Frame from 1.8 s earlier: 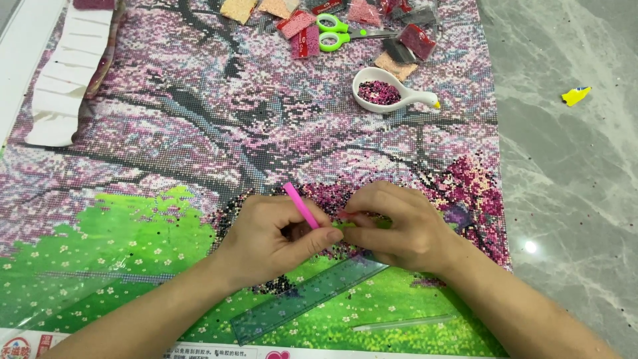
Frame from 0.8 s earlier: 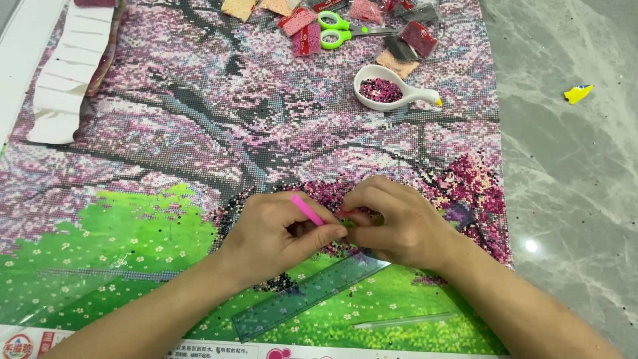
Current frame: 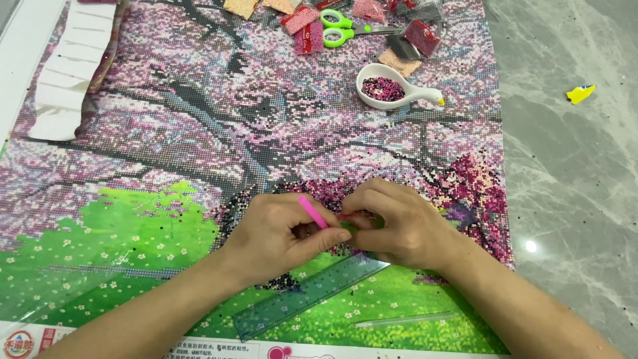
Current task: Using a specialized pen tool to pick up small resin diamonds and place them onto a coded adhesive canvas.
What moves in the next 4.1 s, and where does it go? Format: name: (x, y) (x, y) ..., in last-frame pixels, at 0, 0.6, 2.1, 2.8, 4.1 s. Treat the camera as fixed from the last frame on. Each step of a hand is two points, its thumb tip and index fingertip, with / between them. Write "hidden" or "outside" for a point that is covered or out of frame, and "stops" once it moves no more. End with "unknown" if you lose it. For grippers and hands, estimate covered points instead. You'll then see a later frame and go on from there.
pink diamond painting pen: (320, 221) (324, 229) (320, 222) (307, 203) (359, 298)
transparent blue ruler: (349, 271) (349, 271) (349, 271) (349, 271) (373, 235)
small red wax square: (344, 215) (344, 218) hidden (345, 220) (384, 158)
left hand: (345, 230)/(339, 228) (351, 241)/(345, 235) (346, 231)/(344, 230) (331, 214)/(331, 219) (338, 261)/(349, 259)
right hand: (350, 216)/(352, 239) (351, 220)/(361, 243) (345, 229)/(346, 249) (348, 227)/(346, 249) (405, 167)/(374, 169)

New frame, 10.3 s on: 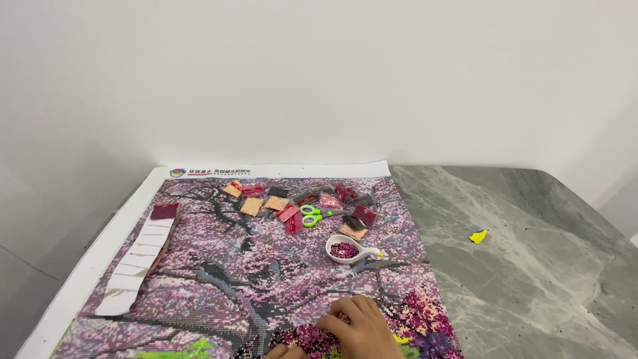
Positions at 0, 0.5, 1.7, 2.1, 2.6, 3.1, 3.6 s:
transparent blue ruler: (429, 344) (424, 341) (336, 346) stops
right hand: (308, 347)/(317, 324) (322, 332)/(320, 323) outside outside outside outside outside

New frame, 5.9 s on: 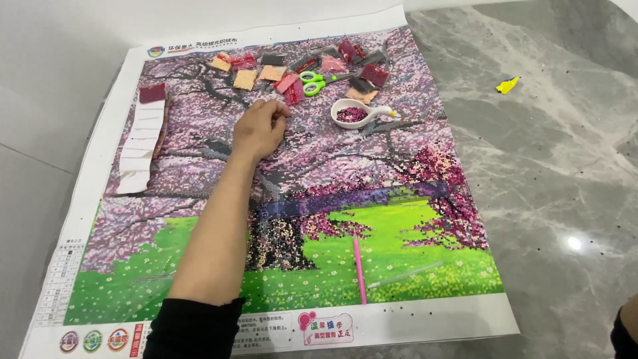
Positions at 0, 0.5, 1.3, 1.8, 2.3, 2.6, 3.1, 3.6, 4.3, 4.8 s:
left hand: (282, 121)/(287, 117) (281, 118)/(286, 116) (282, 120)/(286, 118) (283, 119)/(287, 117) (283, 119)/(284, 101) (284, 120)/(281, 96) (284, 119)/(281, 98) (291, 131)/(292, 119) (291, 130)/(293, 119) (300, 123)/(300, 112)

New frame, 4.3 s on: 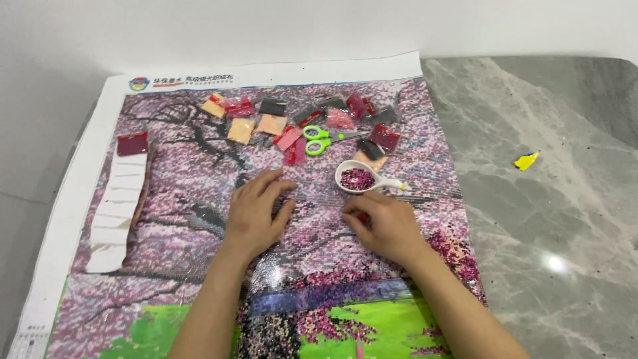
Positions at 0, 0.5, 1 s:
left hand: (292, 201)/(294, 186) (302, 192)/(302, 178) (298, 192)/(299, 182)

